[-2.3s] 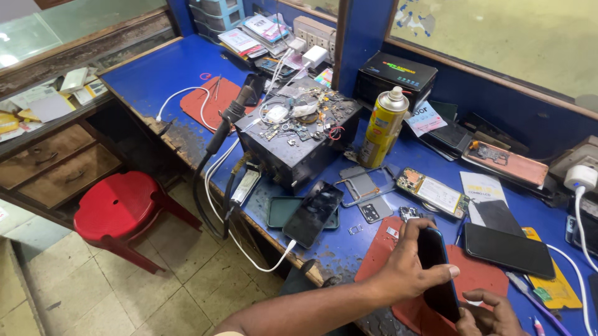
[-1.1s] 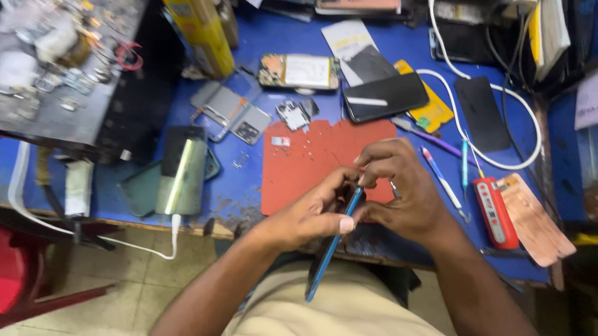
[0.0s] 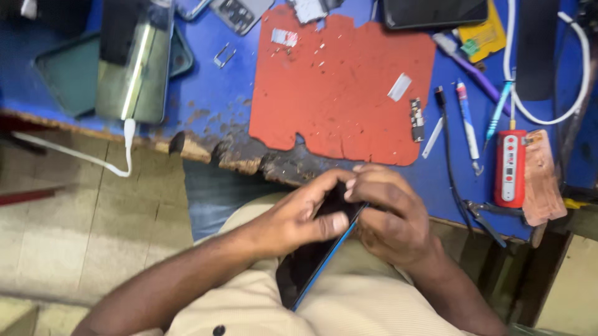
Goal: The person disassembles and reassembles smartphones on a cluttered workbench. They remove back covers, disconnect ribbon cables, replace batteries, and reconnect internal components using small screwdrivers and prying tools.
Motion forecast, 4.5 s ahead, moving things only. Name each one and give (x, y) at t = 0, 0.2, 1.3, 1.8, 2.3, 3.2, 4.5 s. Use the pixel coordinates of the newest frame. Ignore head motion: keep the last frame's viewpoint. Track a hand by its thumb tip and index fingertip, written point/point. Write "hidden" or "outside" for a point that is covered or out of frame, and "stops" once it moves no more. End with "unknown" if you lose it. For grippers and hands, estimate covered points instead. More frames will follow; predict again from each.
smartphone body with yellow-edged battery: (313, 254) (313, 255) (377, 149) (384, 132) (386, 125) (277, 97) (262, 86)
blue phone back cover with dark interior: (327, 257) (327, 264) (378, 138) (378, 124) (383, 115) (281, 86) (336, 21)
left hand: (346, 224)/(362, 185) (342, 218)/(359, 186) (388, 162)/(396, 91) (378, 147)/(389, 85) (393, 143)/(390, 51) (281, 90)/(219, 22) (255, 78)/(238, 25)
right hand: (353, 209)/(366, 213) (333, 234)/(339, 245) (417, 162)/(450, 103) (407, 141)/(443, 105) (413, 136)/(451, 103) (354, 133)/(361, 89) (388, 85)/(375, 64)

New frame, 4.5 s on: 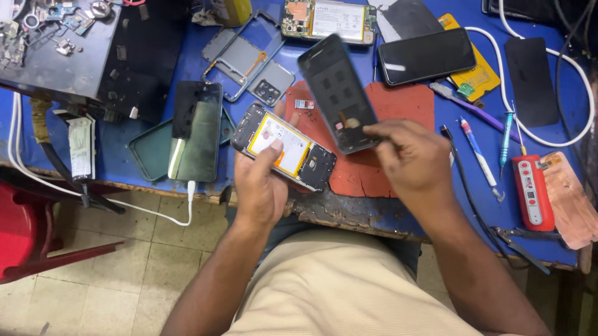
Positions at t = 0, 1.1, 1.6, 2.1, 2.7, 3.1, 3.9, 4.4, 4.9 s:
smartphone body with yellow-edged battery: (283, 147) (238, 164) (363, 232) (511, 154) (472, 159) (453, 172) (370, 190) (367, 183) (360, 185)
blue phone back cover with dark interior: (338, 94) (340, 166) (329, 163) (329, 163) (341, 163) (304, 152) (288, 137) stops
teal precision screwdriver: (505, 140) (505, 140) (505, 140) (505, 140) (505, 140) (505, 140) (497, 145) (538, 144) (410, 158)
small SIM card tray: (261, 130) (261, 130) (261, 130) (260, 121) (299, 139) (330, 154) (289, 117) stops
left hand: (277, 142)/(264, 105) (237, 167)/(231, 122) (344, 207)/(350, 196) (258, 129)/(247, 126) (342, 171)/(337, 151) (304, 182)/(307, 135) (353, 188)/(371, 158) (366, 216)/(362, 164) (356, 215)/(357, 162)
right hand: (384, 139)/(371, 125) (379, 150)/(378, 134) (381, 253)/(374, 219) (480, 183)/(531, 164) (452, 189)/(498, 166) (444, 204)/(473, 172) (495, 159)/(497, 153) (504, 152)/(571, 122) (396, 171)/(421, 147)

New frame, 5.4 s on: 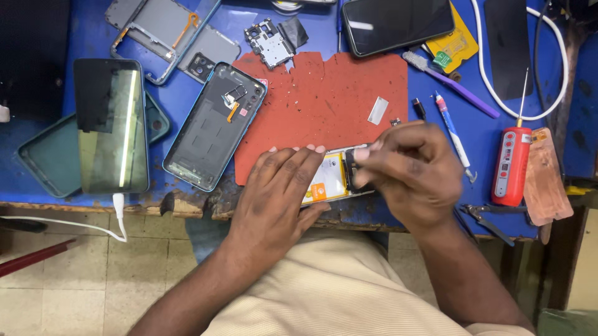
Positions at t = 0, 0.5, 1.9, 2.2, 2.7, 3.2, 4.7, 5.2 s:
smartphone body with yellow-edged battery: (322, 175) (325, 177) (334, 176) (335, 175) (338, 175) (339, 175) (326, 173) (326, 172)
teal precision screwdriver: (369, 161) (366, 147) (404, 151) (410, 145) (390, 155) (398, 145) (415, 166) hidden
left hand: (323, 209)/(318, 149) (332, 204)/(325, 153) (353, 175)/(352, 151) (352, 176)/(349, 149) (352, 177)/(349, 150) (353, 177)/(350, 150) (360, 183)/(366, 147) (362, 182)/(364, 144)
right hand: (353, 166)/(366, 147) (365, 153)/(361, 134) (401, 142)/(414, 124) (410, 137)/(419, 119) (404, 153)/(392, 141) (405, 145)/(396, 134) (411, 156)/(417, 139) (397, 165)/(392, 163)

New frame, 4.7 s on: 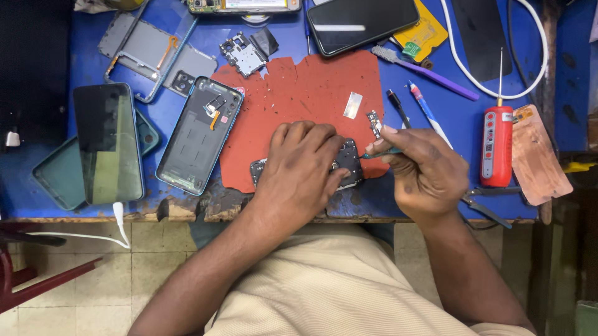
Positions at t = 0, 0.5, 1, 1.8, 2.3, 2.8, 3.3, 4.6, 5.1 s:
teal precision screwdriver: (386, 153) hidden hidden (372, 145) (369, 152) (385, 166) (341, 178) (331, 182) (353, 175)
left hand: (342, 176)/(343, 140) (344, 175)/(341, 137) (329, 199)/(331, 143) (327, 189)/(330, 132) (330, 183)/(329, 141) (330, 170)/(331, 157) (312, 176)/(314, 165) (317, 183)/(317, 172) (316, 184)/(317, 172)
right hand: (388, 144)/(386, 127) (376, 154)/(365, 152) (368, 149)/(362, 143) (372, 143)/(369, 130) (373, 148)/(371, 134) (378, 160)/(388, 146) (339, 184)/(343, 172) (351, 178)/(328, 183) (347, 176)/(335, 170)

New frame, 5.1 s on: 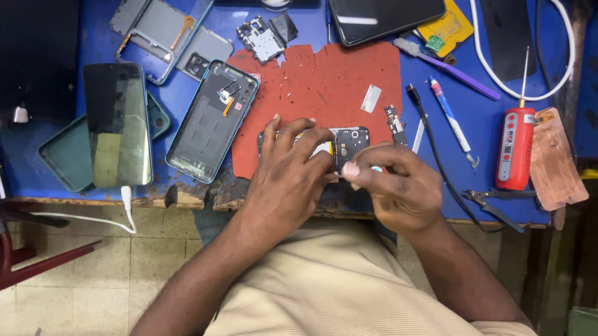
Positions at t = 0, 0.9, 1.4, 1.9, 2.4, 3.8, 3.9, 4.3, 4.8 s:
teal precision screwdriver: (366, 171) (400, 168) (373, 170) (377, 166) (376, 169) (373, 162) stops
left hand: (326, 178)/(328, 166) (339, 177)/(336, 168) (339, 177)/(336, 168) (338, 178)/(335, 169) (337, 178)/(334, 169) (336, 176)/(331, 168) (331, 175)/(326, 167) (320, 168)/(322, 158) (287, 151)/(294, 138)
right hand: (359, 171)/(349, 165) (394, 161)/(406, 148) (389, 169)/(382, 165) (386, 172)/(386, 164) (393, 176)/(383, 167) (380, 161)/(386, 150) (366, 175)/(378, 162) (386, 178)/(377, 169) (380, 171)/(373, 167)

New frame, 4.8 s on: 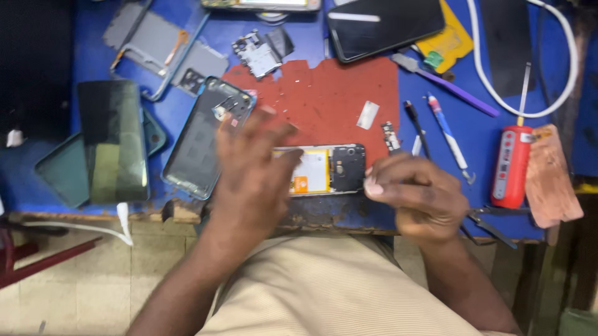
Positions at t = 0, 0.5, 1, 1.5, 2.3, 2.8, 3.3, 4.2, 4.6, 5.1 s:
teal precision screwdriver: (371, 181) (370, 180) (369, 179) (381, 181) (335, 153) (354, 139) (377, 123) (345, 148) (341, 142) (347, 145)
left hand: (286, 166)/(293, 154) (214, 136)/(210, 127) (324, 178)/(327, 162) (349, 197)/(347, 159) (325, 201)/(310, 144) (325, 202)/(307, 144) (326, 203)/(310, 143) (331, 199)/(321, 144) (331, 192)/(322, 144) (330, 165)/(328, 148)
right hand: (379, 190)/(373, 187) (381, 182)/(378, 181) (369, 178)/(377, 172) (393, 175)/(402, 168) (370, 186)/(317, 169) (365, 186)/(319, 171) (389, 142)/(361, 117) (347, 154)/(349, 136) (351, 144)/(345, 125) (355, 144)/(340, 128)

